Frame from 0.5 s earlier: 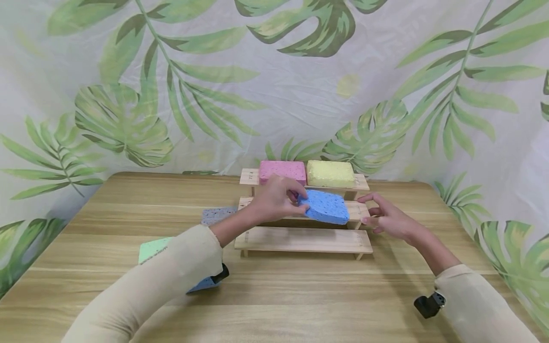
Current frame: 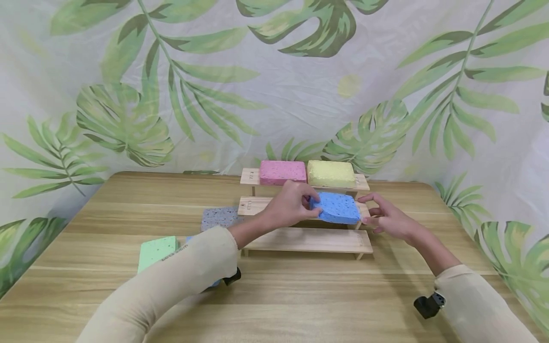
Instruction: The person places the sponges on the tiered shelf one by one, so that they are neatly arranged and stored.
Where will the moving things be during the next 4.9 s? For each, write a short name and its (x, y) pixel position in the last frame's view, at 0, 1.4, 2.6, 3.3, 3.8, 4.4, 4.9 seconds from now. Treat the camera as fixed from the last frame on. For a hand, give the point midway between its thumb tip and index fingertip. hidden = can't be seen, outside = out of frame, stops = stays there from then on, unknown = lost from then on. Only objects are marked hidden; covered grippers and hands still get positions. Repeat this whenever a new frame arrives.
left hand: (310, 207) (311, 208) (309, 204) (308, 205) (299, 202) (238, 201) (203, 214)

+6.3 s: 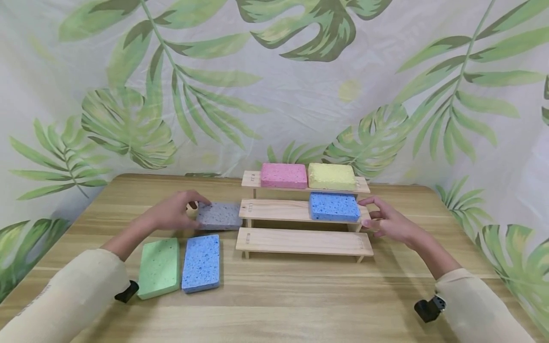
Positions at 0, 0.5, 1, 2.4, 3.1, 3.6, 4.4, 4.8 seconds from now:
gray sponge: (219, 215) (211, 205) (207, 201) (266, 211) (280, 208) stops
left hand: (198, 215) (189, 205) (183, 202) (240, 210) (254, 210) (256, 210) (254, 208) (227, 214)

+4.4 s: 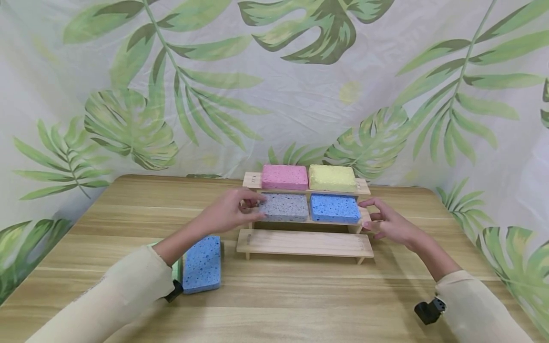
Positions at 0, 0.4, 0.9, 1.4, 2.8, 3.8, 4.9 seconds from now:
blue sponge: (202, 263) (202, 263) (202, 264) (204, 262) (212, 246) (205, 236) (241, 243)
left hand: (255, 209) (228, 215) (204, 239) (201, 240) (197, 243) (187, 232) (221, 239)

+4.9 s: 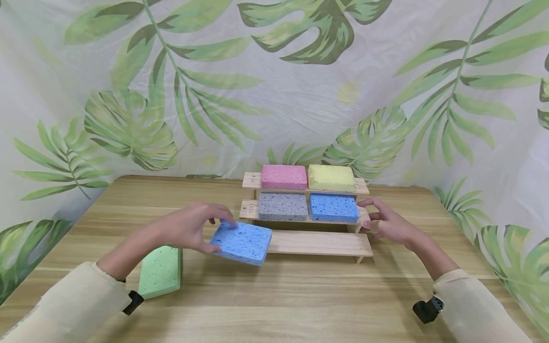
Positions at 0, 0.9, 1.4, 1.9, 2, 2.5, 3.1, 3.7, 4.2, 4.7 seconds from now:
blue sponge: (241, 242) (278, 240) (298, 239) (318, 244) (323, 243) (336, 245) (339, 243) stops
left hand: (220, 239) (255, 240) (273, 239) (292, 246) (296, 246) (311, 248) (312, 250) (310, 244) stops

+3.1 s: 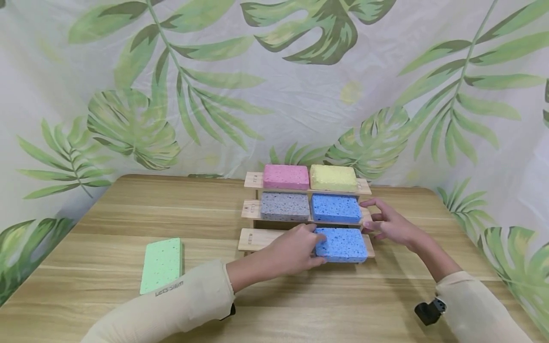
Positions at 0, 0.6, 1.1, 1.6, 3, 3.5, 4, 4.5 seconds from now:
green sponge: (162, 264) (162, 264) (162, 264) (162, 264) (161, 268) (172, 265) (191, 247) (192, 247)
left hand: (314, 251) (312, 244) (313, 243) (310, 244) (177, 241) (172, 239) (178, 236) (175, 248)

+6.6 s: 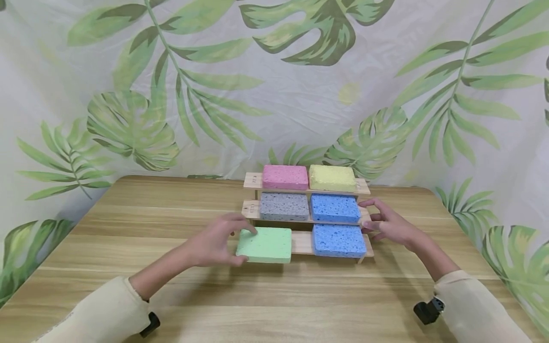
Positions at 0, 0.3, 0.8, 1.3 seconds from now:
green sponge: (264, 244) (280, 243) (284, 243) (284, 242)
left hand: (242, 245) (256, 246) stops

